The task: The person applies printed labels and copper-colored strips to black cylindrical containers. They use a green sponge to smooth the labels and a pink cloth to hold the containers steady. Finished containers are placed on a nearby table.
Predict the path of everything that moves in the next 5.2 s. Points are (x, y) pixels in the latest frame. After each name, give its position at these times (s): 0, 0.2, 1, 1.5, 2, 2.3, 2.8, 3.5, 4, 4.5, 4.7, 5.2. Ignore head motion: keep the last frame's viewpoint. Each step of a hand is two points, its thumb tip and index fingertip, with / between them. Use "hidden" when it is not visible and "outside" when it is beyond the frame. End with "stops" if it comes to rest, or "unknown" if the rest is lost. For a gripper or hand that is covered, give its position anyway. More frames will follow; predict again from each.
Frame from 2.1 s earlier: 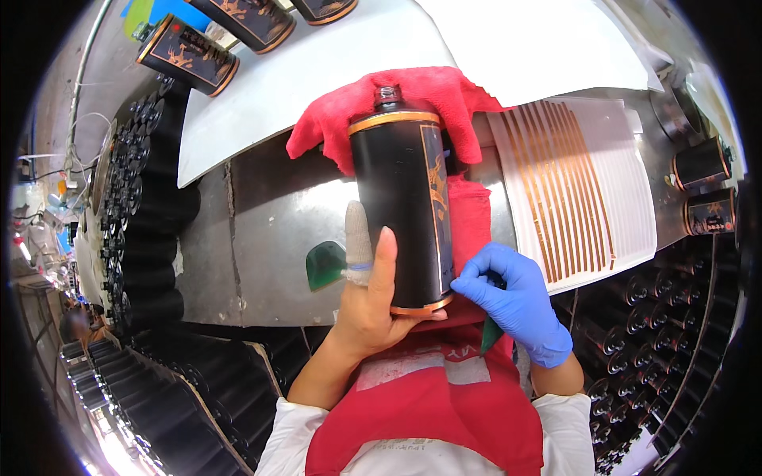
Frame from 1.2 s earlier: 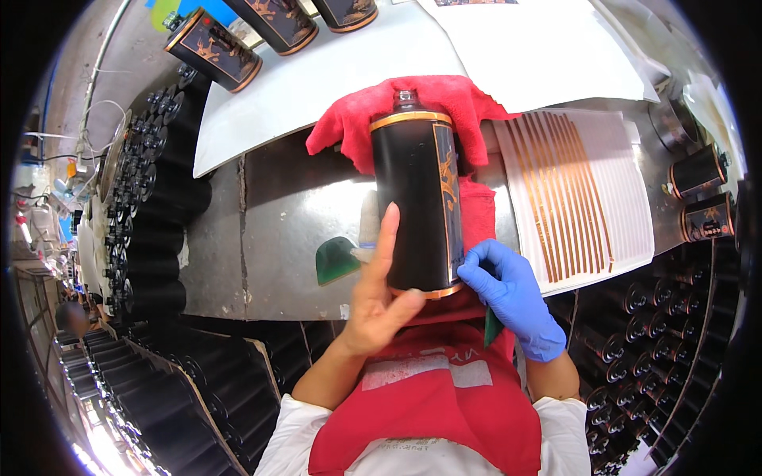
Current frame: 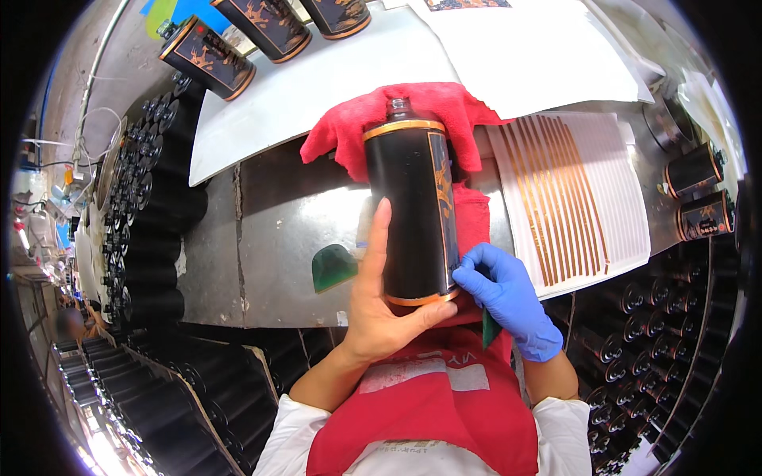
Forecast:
green scraper pad: (491, 326) (489, 326) (494, 312) (479, 322) (481, 328) (469, 327) (466, 345) (510, 301) (463, 319) (472, 315) (478, 302) (472, 310)
left hand: (435, 295)/(390, 205) (413, 281)/(366, 204) (420, 302)/(382, 214) (429, 315)/(394, 222) (426, 312)/(396, 223) (430, 319)/(403, 227) (430, 313)/(396, 220) (436, 294)/(393, 212) (443, 284)/(427, 220) (409, 286)/(366, 233) (396, 284)/(375, 233) (418, 298)/(366, 220)
right hand: (452, 273)/(461, 277) (452, 274)/(460, 278) (487, 307)/(497, 272) (471, 317)/(477, 290) (456, 313)/(466, 304) (445, 306)/(453, 300) (450, 304)/(455, 304) (513, 261)/(495, 247) (455, 324)/(469, 286) (464, 313)/(484, 278) (475, 294)/(491, 267) (468, 303)/(483, 274)

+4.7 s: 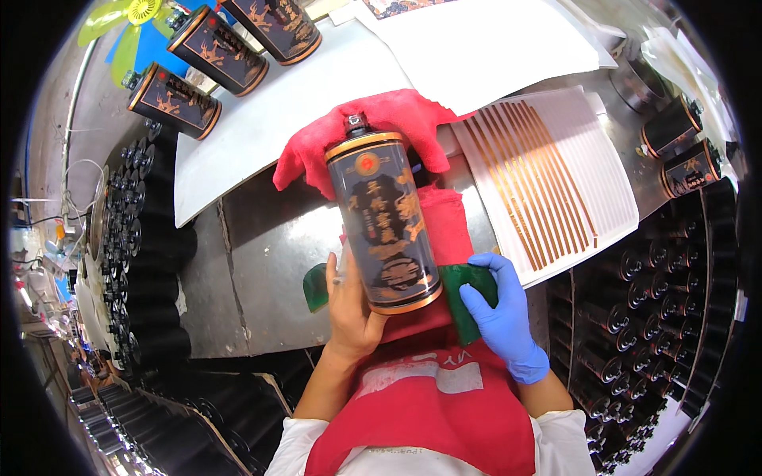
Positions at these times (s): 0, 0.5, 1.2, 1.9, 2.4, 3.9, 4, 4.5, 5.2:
black bottle with copper bands: (383, 220) (377, 220) (372, 223) (381, 220) (379, 219) (401, 207) (414, 216) (144, 169) (153, 161)
black bottle: hidden hidden hidden hidden hidden hidden hidden (132, 256) (202, 300)
green scraper pad: (468, 297) (462, 306) (460, 308) (466, 300) (468, 302) (424, 115) (431, 122) (124, 154) (420, 282)
left hand: (385, 292)/(356, 246) (408, 303)/(344, 236) (406, 302)/(346, 243) (397, 292)/(336, 235) (394, 293)/(338, 240) (419, 298)/(389, 267) (403, 288)/(351, 255) (150, 256)/(123, 261) (175, 299)/(168, 298)
right hand: (464, 290)/(475, 262) (457, 301)/(467, 270) (455, 301)/(463, 271) (461, 292)/(469, 265) (463, 295)/(472, 266) (361, 111)/(377, 106) (354, 125)/(381, 115) (88, 157)/(101, 136) (357, 259)/(345, 214)

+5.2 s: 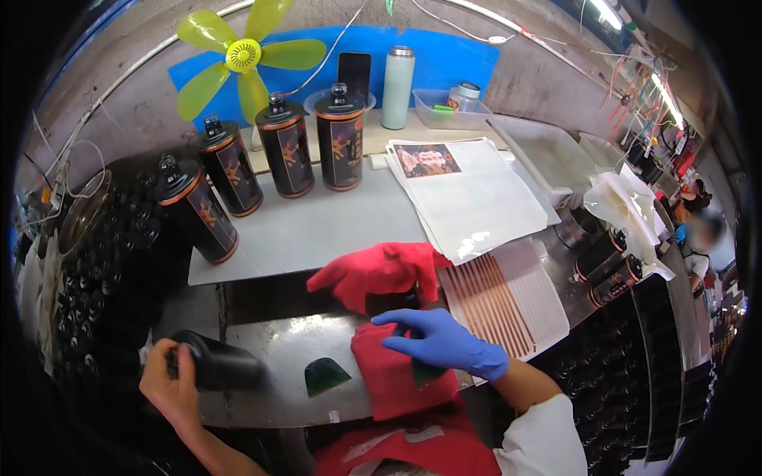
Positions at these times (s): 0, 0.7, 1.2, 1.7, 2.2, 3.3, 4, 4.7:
black bottle: (214, 362) (398, 326) (401, 328) (398, 328) (399, 326) stops
green scraper pad: (426, 367) (459, 368) (470, 166) (467, 171) (548, 253) (557, 301) hidden hidden
printed label: (426, 159) (426, 159) (424, 162) (429, 146) (511, 231) (525, 262) (474, 329) (462, 411)
left hand: (184, 351)/(176, 348) (409, 348)/(366, 307) (412, 352)/(376, 311) (409, 350)/(370, 313) (409, 341)/(382, 306) (421, 342)/(364, 301) (416, 342)/(356, 301) (416, 406)/(421, 394)
right hand: (383, 350)/(373, 319) (424, 348)/(419, 326) (444, 162)/(449, 137) (449, 135)/(455, 132) (542, 219)/(550, 220) (546, 253)/(551, 244) (499, 324)/(496, 305) (490, 383)/(492, 371)

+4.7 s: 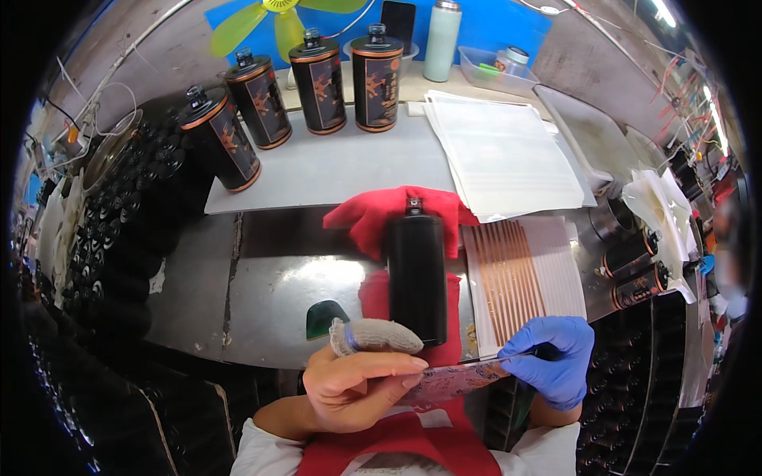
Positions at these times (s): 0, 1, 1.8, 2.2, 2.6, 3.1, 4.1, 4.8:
green scraper pad: hidden (468, 286) (472, 345) (474, 350) (477, 356) (478, 363) (472, 354) (460, 362)
printed label: (455, 380) (417, 274) (422, 276) (420, 277) (425, 276) (420, 278) stops
left hand: (410, 366)/(417, 353) (383, 245)/(380, 236) (414, 280)/(387, 234) (412, 275)/(386, 231) (426, 274)/(390, 227) (437, 314)/(394, 241) (419, 286)/(387, 232) (431, 317)/(387, 254)
right hand: (495, 357)/(500, 344) (443, 237)/(445, 241) (445, 300)/(448, 303) (439, 323)/(446, 317) (447, 326)/(455, 326) (444, 339)/(452, 332) (445, 324)/(446, 302) (430, 316)/(447, 267)

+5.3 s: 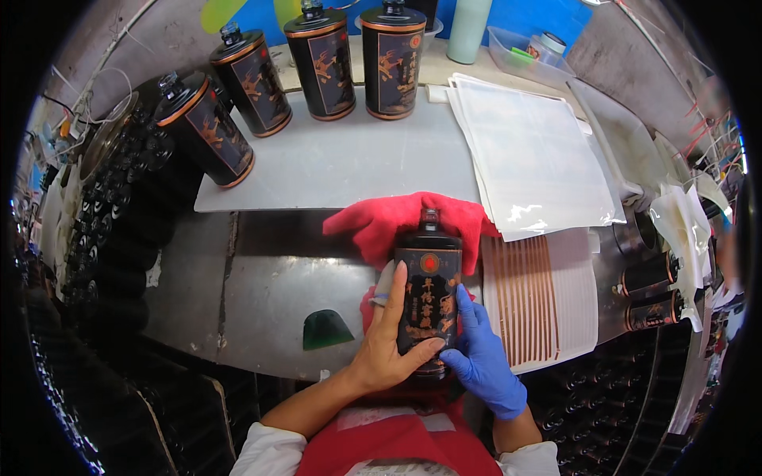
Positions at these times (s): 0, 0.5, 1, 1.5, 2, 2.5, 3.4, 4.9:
green scraper pad: hidden hidden hidden hidden (489, 336) (428, 305) (475, 292) (463, 308)
green scraper pad: (326, 328) (326, 328) (326, 328) (326, 328) (326, 328) (333, 329) (381, 284) (365, 324)
left hand: (439, 345)/(399, 267) (424, 358)/(404, 284) (404, 321)/(389, 260) (409, 309)/(391, 248) (399, 314)/(366, 248) (335, 338)/(319, 310) (383, 267)/(376, 253) (369, 317)/(360, 302)
right hand: (433, 357)/(467, 284) (444, 357)/(470, 294) (462, 336)/(482, 279) (455, 333)/(478, 271) (505, 280)/(483, 259) (443, 313)/(435, 284) (477, 275)/(482, 257) (462, 296)/(477, 277)

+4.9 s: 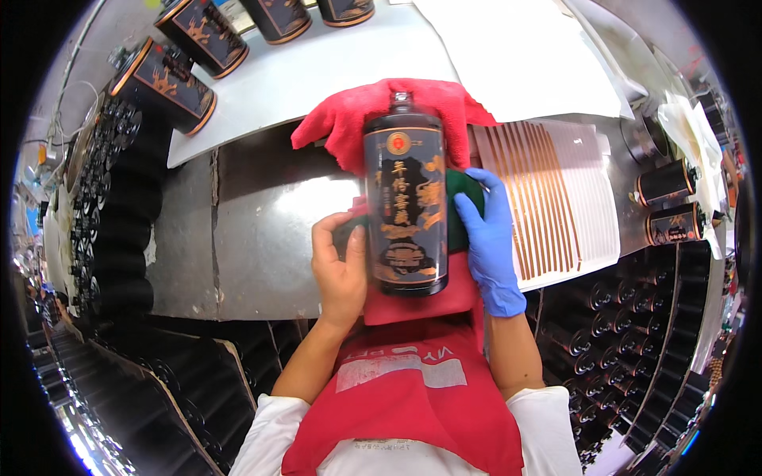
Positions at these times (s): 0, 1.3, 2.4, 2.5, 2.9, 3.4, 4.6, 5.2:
black bottle: (406, 200) (417, 195) (414, 199) (416, 200) (412, 201) (412, 201) (409, 197) (403, 184)
green scraper pad: (463, 208) (424, 185) (404, 334) (498, 310) (541, 318) (573, 323) (632, 297) (617, 211)
green scraper pad: (350, 238) (310, 255) (310, 255) (310, 255) (310, 255) (310, 255) (310, 255) hidden
printed label: (406, 207) (426, 199) (418, 201) (420, 204) (415, 202) (412, 202) (433, 202) (421, 190)
copper-colored strip: (567, 193) (567, 193) (567, 193) (567, 193) (567, 193) (577, 214) (581, 237) (458, 149)
left hand: (356, 231)/(345, 217) (393, 288)/(378, 271) (403, 301)/(332, 217) (418, 302)/(350, 200) (409, 293)/(356, 196) (411, 288)/(359, 194) (435, 299)/(375, 194) (394, 184)/(394, 189)
right hand: (460, 195)/(474, 171) (450, 209)/(446, 193) (444, 340)/(442, 313) (509, 318)/(512, 292) (590, 263)/(582, 273) (581, 278)/(578, 275) (609, 252)/(608, 247) (579, 163)/(579, 167)

